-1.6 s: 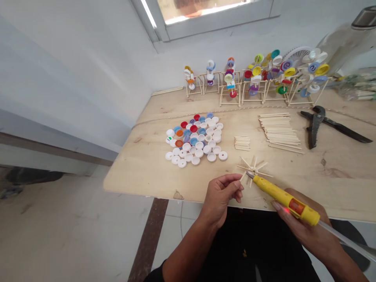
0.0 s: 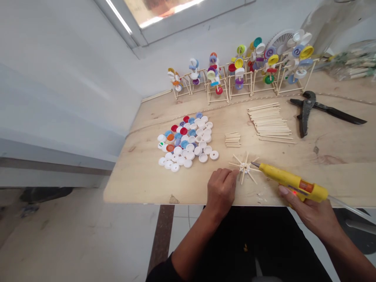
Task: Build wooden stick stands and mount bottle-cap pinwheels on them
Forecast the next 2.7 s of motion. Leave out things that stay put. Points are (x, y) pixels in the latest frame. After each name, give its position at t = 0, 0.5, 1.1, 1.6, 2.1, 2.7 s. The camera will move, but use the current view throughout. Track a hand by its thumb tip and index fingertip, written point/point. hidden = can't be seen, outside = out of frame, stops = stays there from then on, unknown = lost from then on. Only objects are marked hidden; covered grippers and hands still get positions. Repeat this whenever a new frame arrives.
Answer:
yellow hot glue gun: (294, 183) (295, 183) (295, 184) (295, 183) (297, 184) (303, 182)
left hand: (234, 177)/(240, 173) (235, 176)/(241, 172) (237, 176)/(241, 172) (228, 173)/(235, 166) (229, 168)/(231, 166) (255, 188)/(253, 168)
right hand: (278, 186)/(277, 181) (279, 186)/(277, 182) (278, 186)/(277, 183) (280, 187)/(278, 184) (280, 187)/(277, 181) (286, 185)/(284, 184)

